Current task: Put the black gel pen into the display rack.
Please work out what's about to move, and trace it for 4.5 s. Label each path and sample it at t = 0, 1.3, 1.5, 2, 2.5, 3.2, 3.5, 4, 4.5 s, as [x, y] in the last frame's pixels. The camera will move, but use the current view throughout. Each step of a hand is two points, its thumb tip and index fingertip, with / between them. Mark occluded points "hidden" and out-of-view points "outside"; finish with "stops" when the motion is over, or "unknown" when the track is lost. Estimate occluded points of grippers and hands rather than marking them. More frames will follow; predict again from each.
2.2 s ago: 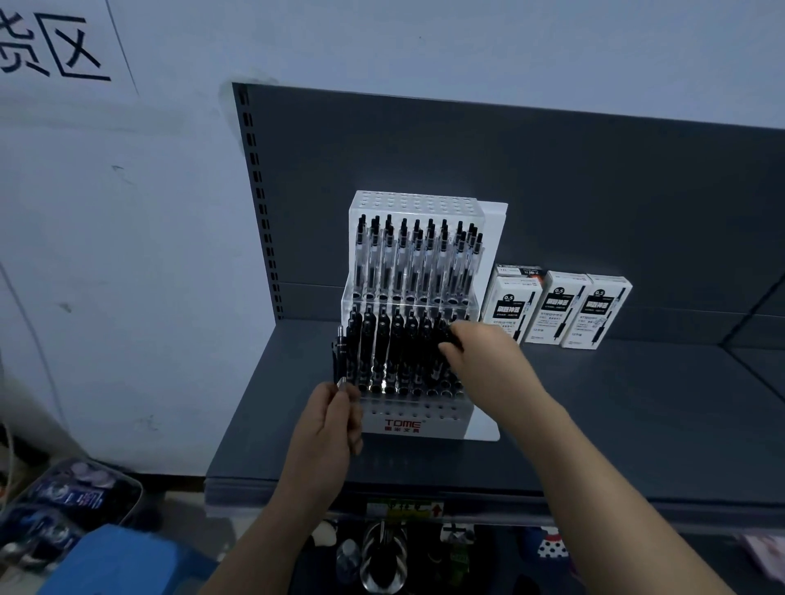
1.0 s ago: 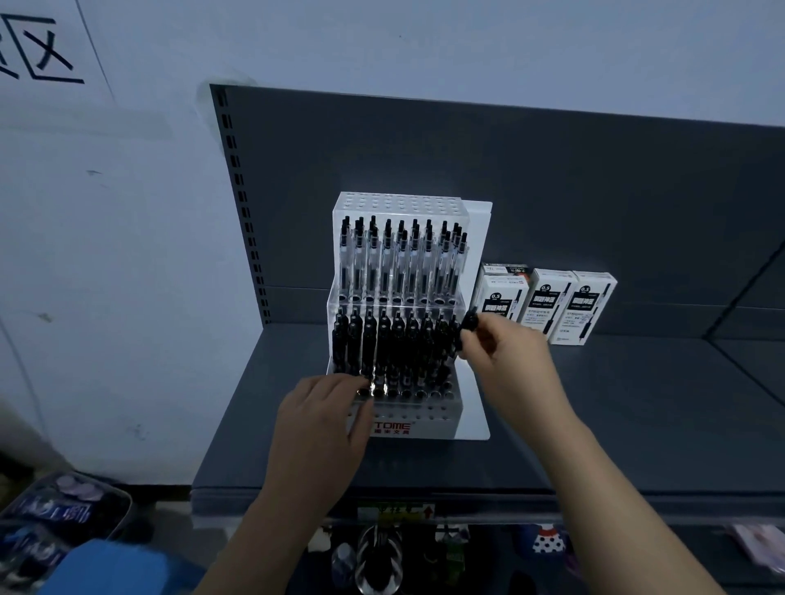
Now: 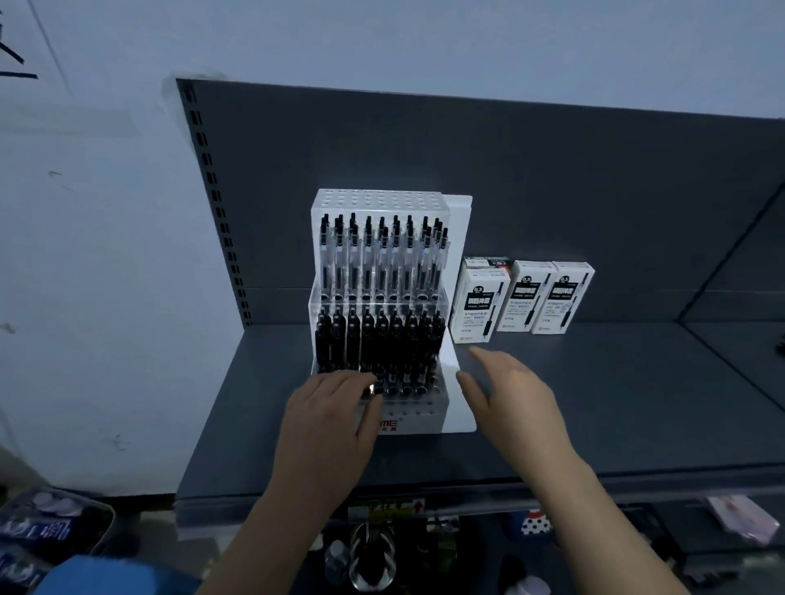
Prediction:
left hand: [374, 398]/[372, 388] outside outside outside outside outside outside outside outside
right hand: [460, 370]/[468, 352] outside outside outside outside outside outside outside outside

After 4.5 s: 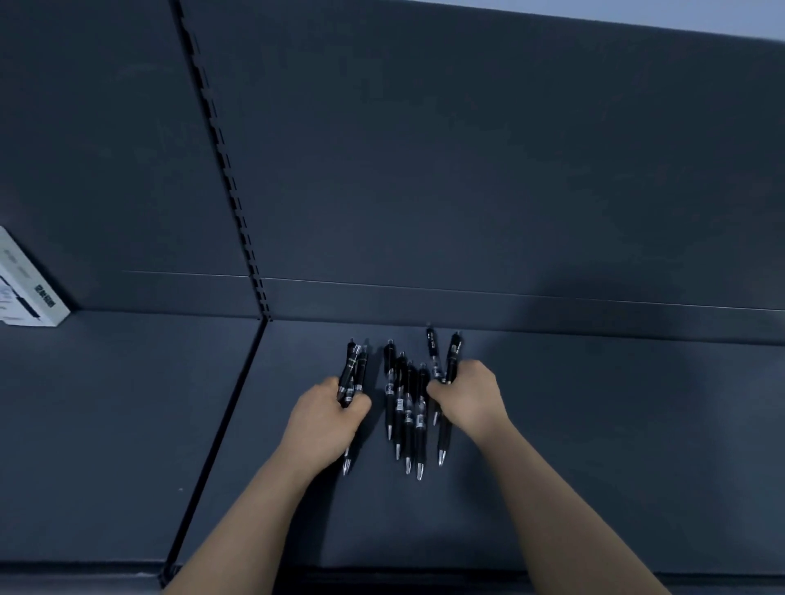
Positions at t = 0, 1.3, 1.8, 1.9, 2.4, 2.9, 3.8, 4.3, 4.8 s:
bunch of black gel pens: [352, 393] outside outside outside outside outside outside outside outside
bunch of black gel pens: [443, 386] outside outside outside outside outside outside hidden hidden
left hand: [360, 392]/[345, 408] outside outside outside outside outside outside outside outside
right hand: [438, 387]/[456, 389] outside outside outside outside outside outside outside outside

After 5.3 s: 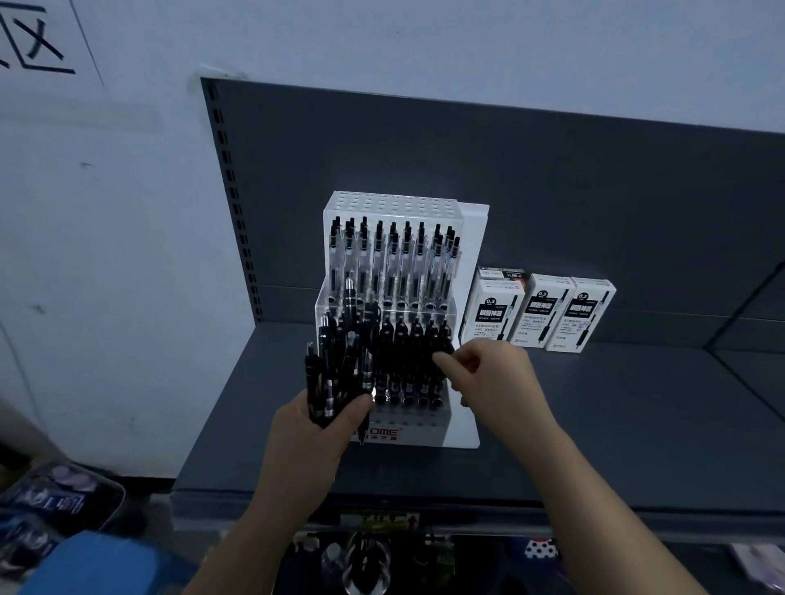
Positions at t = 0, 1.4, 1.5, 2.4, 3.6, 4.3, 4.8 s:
bunch of black gel pens: [340, 368] [252, 403] [262, 413] [267, 408] [270, 402] [291, 408] [313, 420]
black gel pen: hidden hidden hidden hidden [376, 352] [350, 378] hidden
left hand: [365, 394]/[360, 416] [283, 428]/[276, 438] [295, 432]/[289, 437] [284, 417]/[304, 422] [287, 417]/[286, 432] [300, 409]/[319, 408] [331, 416]/[348, 414]
right hand: [434, 354]/[450, 382] [321, 359]/[333, 383] [333, 345]/[334, 371] [344, 348]/[347, 354] [381, 337]/[396, 340] [346, 362]/[363, 368] [372, 375]/[365, 372]

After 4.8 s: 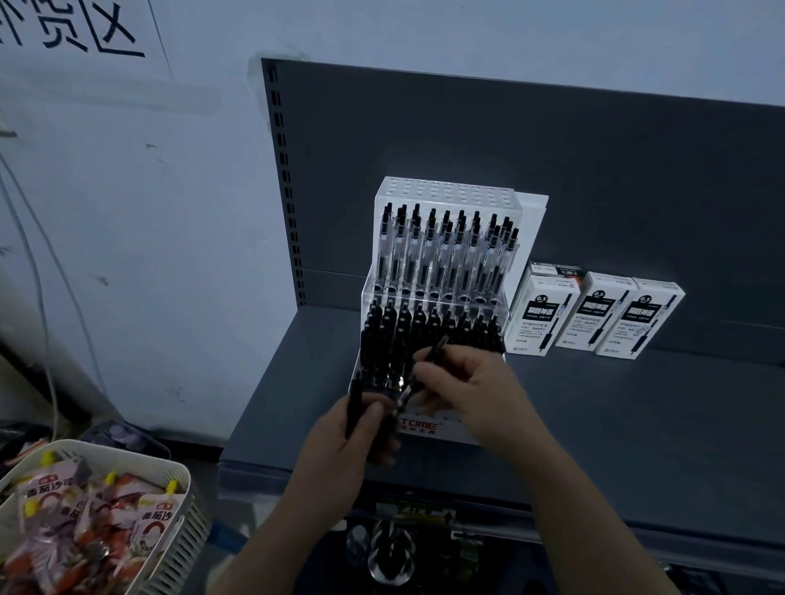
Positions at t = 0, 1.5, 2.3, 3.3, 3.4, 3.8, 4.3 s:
left hand: [376, 406]/[392, 404] [403, 407]/[422, 411] [374, 403]/[369, 395] [619, 459]/[597, 441] [692, 477]/[661, 457] outside outside
right hand: [419, 368]/[412, 364] [426, 374]/[422, 383] [429, 354]/[437, 367] [672, 486]/[684, 465] [749, 512]/[759, 490] outside outside

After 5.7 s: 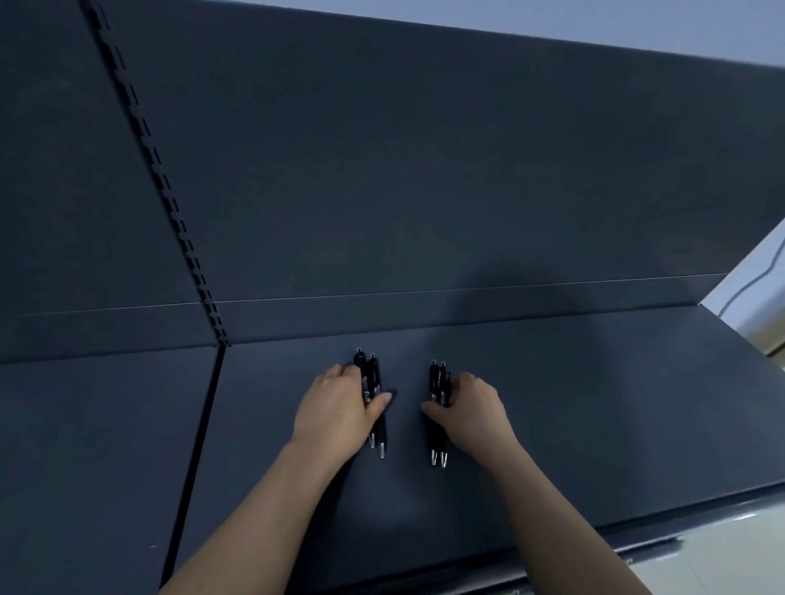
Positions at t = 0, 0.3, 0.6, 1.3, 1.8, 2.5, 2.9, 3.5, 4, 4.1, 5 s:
small bunch of black gel pens: [372, 396] [385, 384] [347, 388] [62, 400] outside outside outside outside hidden hidden outside
small bunch of black gel pens: [438, 407] [433, 407] [418, 400] [145, 413] outside outside outside outside hidden hidden hidden
left hand: [390, 389]/[362, 383] [387, 396]/[376, 398] [349, 402]/[340, 418] [46, 421]/[52, 446] outside outside outside outside unknown
right hand: [424, 403]/[445, 397] [422, 405]/[449, 408] [410, 399]/[439, 415] [131, 411]/[147, 451] outside outside outside outside outside outside unknown

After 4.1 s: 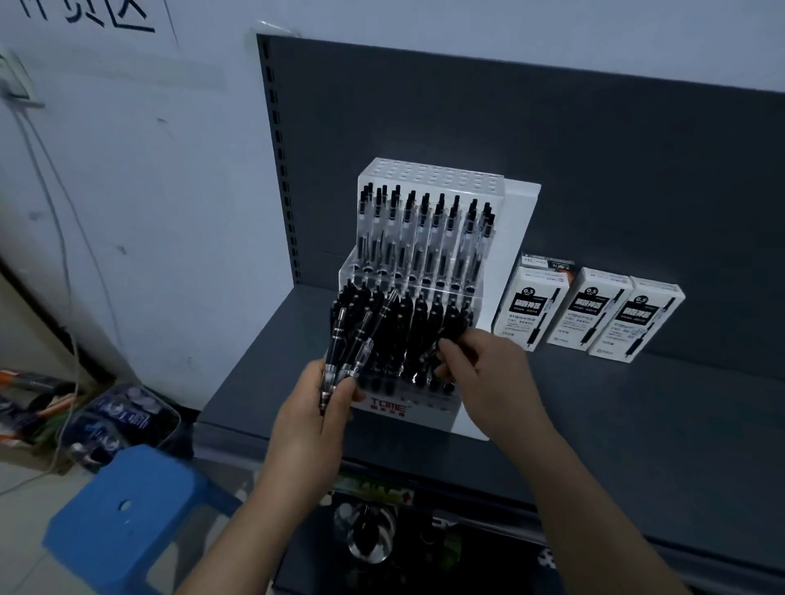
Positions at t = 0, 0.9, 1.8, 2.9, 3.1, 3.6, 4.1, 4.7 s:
small bunch of black gel pens: [351, 347] [373, 356] [335, 342] [364, 348] hidden hidden hidden hidden
black gel pen: hidden [401, 352] [438, 345] hidden hidden hidden hidden hidden
black gel pen: hidden hidden hidden [469, 342] [456, 346] [446, 355] hidden hidden
black gel pen: hidden hidden hidden hidden [356, 334] [376, 339] [397, 349] [493, 343]
left hand: [347, 375]/[356, 390] [371, 382]/[379, 397] [335, 363]/[344, 391] [363, 370]/[380, 373] [342, 360]/[362, 371] [361, 367]/[377, 377] [381, 378]/[398, 383] [394, 374]/[398, 346]
right hand: [444, 337]/[442, 360] [412, 348]/[409, 347] [445, 331]/[452, 336] [494, 334]/[496, 337] [475, 336]/[477, 340] [449, 346]/[453, 355] [443, 349]/[454, 361] [507, 331]/[520, 348]

